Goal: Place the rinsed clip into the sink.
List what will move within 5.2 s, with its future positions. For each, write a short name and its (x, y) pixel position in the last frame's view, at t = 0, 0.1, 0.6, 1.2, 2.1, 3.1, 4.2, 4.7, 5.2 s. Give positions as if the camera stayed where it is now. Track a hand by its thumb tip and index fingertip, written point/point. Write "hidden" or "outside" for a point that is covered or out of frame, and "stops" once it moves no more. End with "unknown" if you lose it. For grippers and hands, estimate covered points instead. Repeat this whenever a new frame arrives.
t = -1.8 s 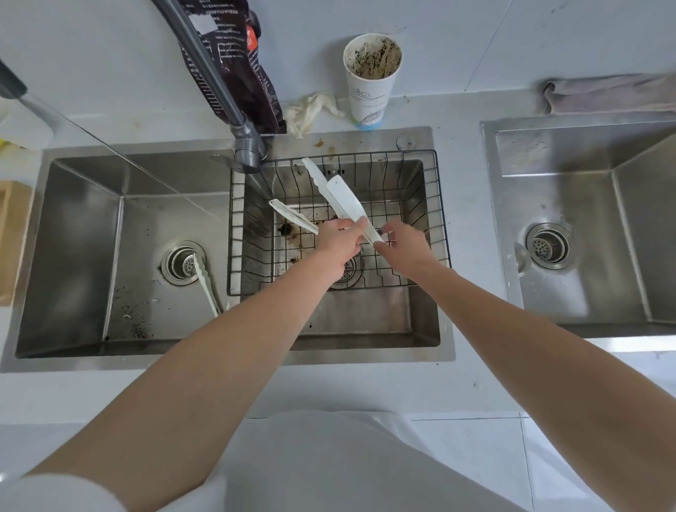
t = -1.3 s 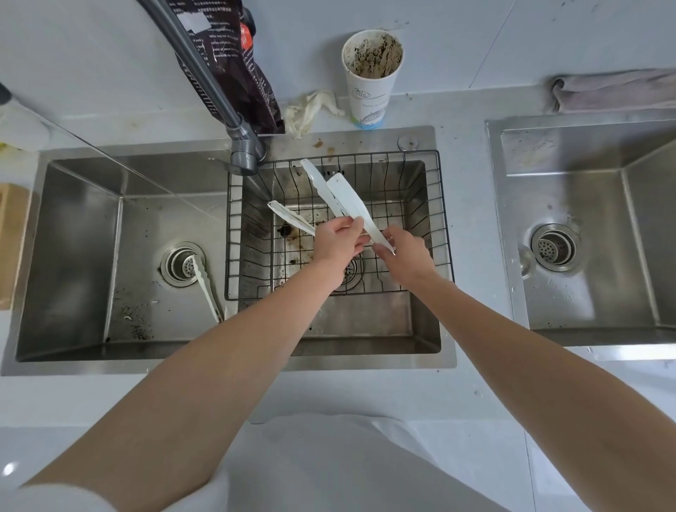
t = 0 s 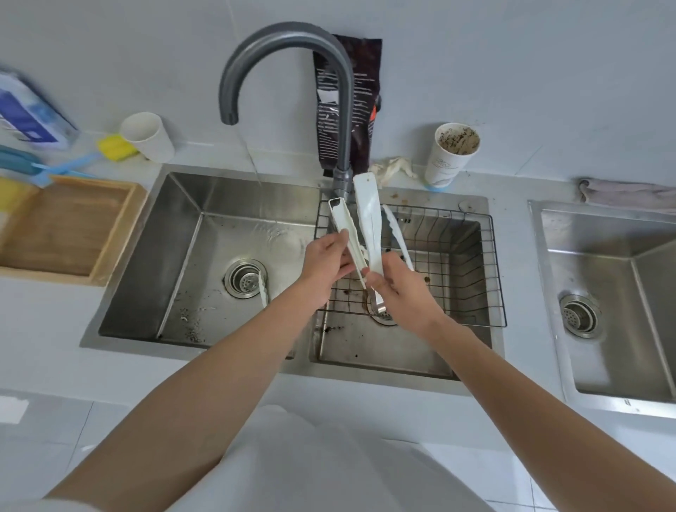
white plastic tongs: (363, 241) (342, 237) (288, 220) (273, 205) (276, 193) (275, 194) (280, 190) (264, 190) (269, 190)
left hand: (343, 235)/(352, 240) (328, 235)/(335, 237) (281, 221)/(288, 220) (268, 204)/(275, 205) (252, 183)/(255, 176) (245, 145)/(254, 152) (281, 139)/(261, 158) (237, 132)/(257, 150) (250, 131)/(260, 148)
right hand: (366, 272)/(374, 279) (346, 270)/(355, 277) (286, 251)/(296, 247) (266, 238)/(277, 236) (283, 224)/(283, 214) (273, 233)/(265, 237) (275, 218)/(263, 235) (256, 234)/(252, 233) (267, 242)/(261, 234)

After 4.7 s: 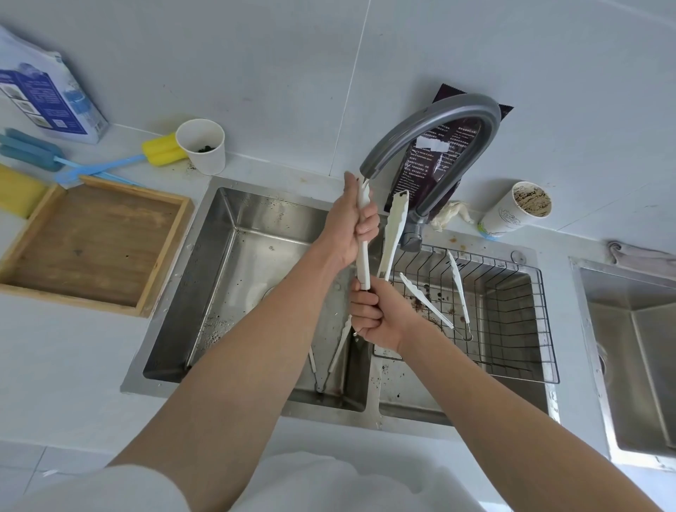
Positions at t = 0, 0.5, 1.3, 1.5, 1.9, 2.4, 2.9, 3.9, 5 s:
white plastic tongs: (378, 243) (381, 243) (385, 242) (379, 239) (380, 231) (386, 229) (377, 213) (380, 200) (354, 243)
left hand: (349, 175)/(371, 198) (371, 180)/(379, 199) (379, 210)/(372, 211) (349, 209)/(341, 202) (356, 192)/(357, 208) (365, 213)/(368, 216) (360, 219)/(357, 217) (359, 210)/(358, 201) (338, 265)/(338, 261)
right hand: (351, 283)/(358, 287) (355, 289)/(357, 284) (382, 266)/(376, 275) (387, 252)/(382, 264) (374, 278)/(375, 285) (387, 281)/(385, 280) (370, 249)/(376, 251) (367, 231)/(378, 224) (353, 222)/(331, 240)

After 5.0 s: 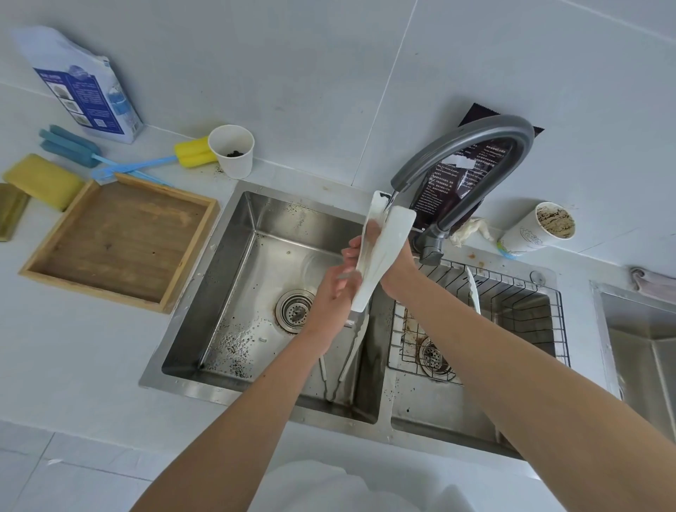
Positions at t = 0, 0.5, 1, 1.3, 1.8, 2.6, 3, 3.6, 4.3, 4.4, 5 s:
white plastic tongs: (377, 253) (384, 261) (386, 262) (385, 266) (385, 259) (386, 250) (387, 246) (393, 246) (396, 234) (398, 237) (409, 231)
left hand: (360, 274)/(359, 270) (372, 275)/(381, 288) (373, 281)/(383, 288) (372, 285)/(380, 294) (366, 277)/(376, 284) (366, 271)/(374, 281) (369, 266)/(375, 280) (363, 272)/(372, 294) (364, 253)/(375, 279) (364, 254)/(376, 279) (373, 249)/(383, 276)
right hand: (377, 233)/(355, 249) (371, 220)/(364, 235) (376, 216)/(365, 229) (374, 218)/(365, 230) (368, 214)/(354, 236) (371, 218)/(358, 235) (374, 212)/(362, 230) (386, 202)/(378, 204) (377, 218)/(364, 231) (380, 215)/(366, 223) (383, 219)/(372, 227)

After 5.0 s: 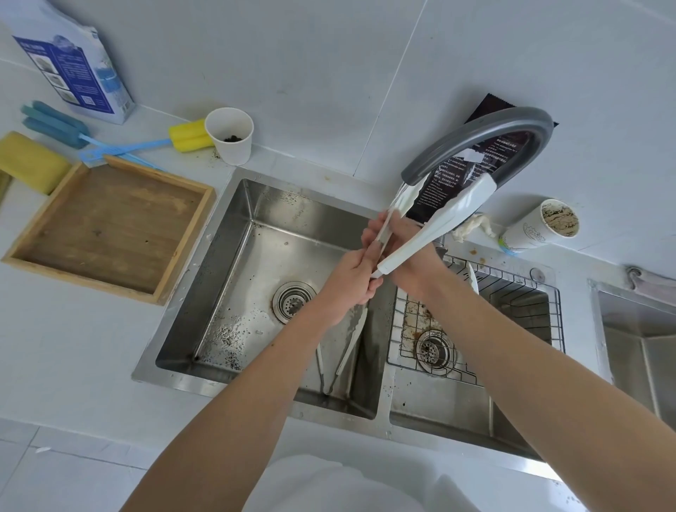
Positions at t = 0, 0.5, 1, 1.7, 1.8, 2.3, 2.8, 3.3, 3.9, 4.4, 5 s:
white plastic tongs: (416, 226) (401, 220) (402, 234) (410, 251) (416, 253) (408, 271) (371, 304) (361, 318) (345, 318) (337, 331) (334, 343)
left hand: (378, 243)/(387, 272) (370, 246)/(384, 272) (366, 255)/(367, 271) (396, 237)/(394, 242) (402, 225)/(402, 234) (390, 252)/(388, 238) (351, 291)/(355, 286) (340, 315)/(335, 293) (326, 326)/(326, 294) (320, 317)/(322, 281) (321, 318)/(318, 303)
right hand: (388, 213)/(378, 220) (370, 237)/(367, 235) (436, 221)/(398, 223) (416, 263)/(425, 252) (420, 265)/(429, 255) (418, 281)/(425, 269) (389, 298)/(382, 310) (377, 311)/(383, 311) (367, 325)/(368, 309) (354, 318)/(374, 293) (341, 328)/(366, 306)

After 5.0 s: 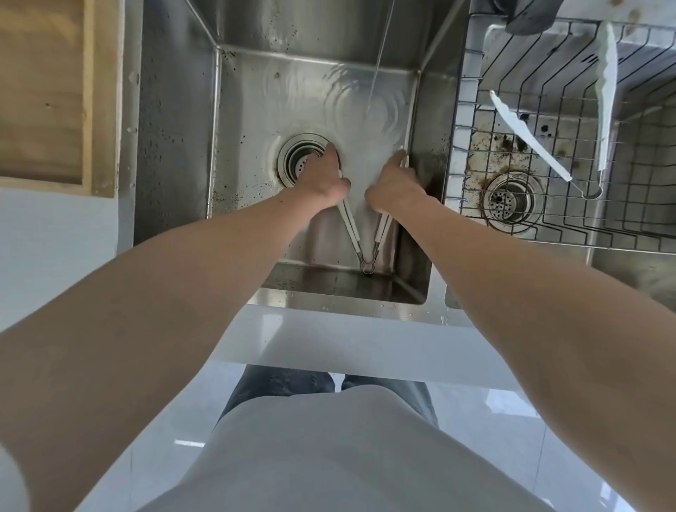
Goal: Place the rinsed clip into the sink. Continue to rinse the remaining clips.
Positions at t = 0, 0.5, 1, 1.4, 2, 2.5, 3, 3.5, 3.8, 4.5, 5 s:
white plastic tongs: (570, 122) (570, 122) (570, 122) (570, 122) (570, 122) (573, 118) (581, 111) (629, 130) (565, 142) (449, 104) (444, 62)
left hand: (344, 181)/(338, 160) (342, 178)/(336, 165) (370, 174)/(380, 170) (497, 159)/(483, 149) (588, 156)/(549, 161) (554, 148)/(529, 152) (551, 142)/(553, 141) (575, 165)/(589, 163) (522, 169)/(539, 168) (428, 131)/(445, 123) (423, 96)/(434, 88)
right hand: (373, 191)/(407, 153) (372, 178)/(385, 168) (434, 167)/(439, 140) (576, 154)/(577, 123) (639, 136)/(643, 106) (595, 144)/(593, 124) (600, 141)/(592, 135) (646, 169)/(635, 154) (593, 190)/(587, 162) (455, 151)/(461, 124) (451, 112)/(462, 87)

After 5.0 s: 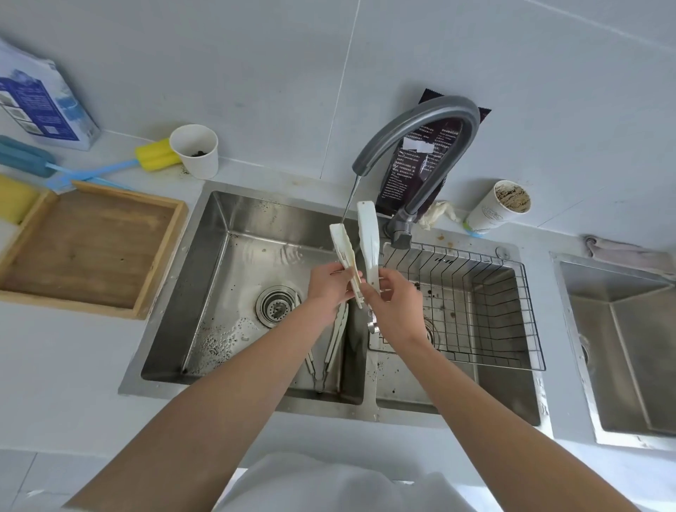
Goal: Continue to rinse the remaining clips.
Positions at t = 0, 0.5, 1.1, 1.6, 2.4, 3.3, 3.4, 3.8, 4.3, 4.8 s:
white plastic tongs: (360, 262) (362, 252) (360, 236) (363, 232) (365, 216) (360, 243) (360, 235) (368, 231) (375, 227) (374, 223)
left hand: (353, 273)/(358, 270) (351, 239)/(355, 247) (354, 239)/(353, 226) (347, 222)/(349, 213) (347, 231)/(352, 226) (334, 192)/(340, 196) (330, 187)/(340, 192) (347, 195)/(355, 203) (359, 205)/(367, 210) (355, 195)/(360, 202)
right hand: (364, 282)/(369, 272) (359, 275)/(366, 268) (364, 261)/(369, 253) (358, 255)/(357, 272) (361, 248)/(363, 259) (358, 275)/(360, 294) (359, 269)/(361, 290) (368, 266)/(368, 285) (374, 263)/(374, 281) (379, 258)/(372, 267)

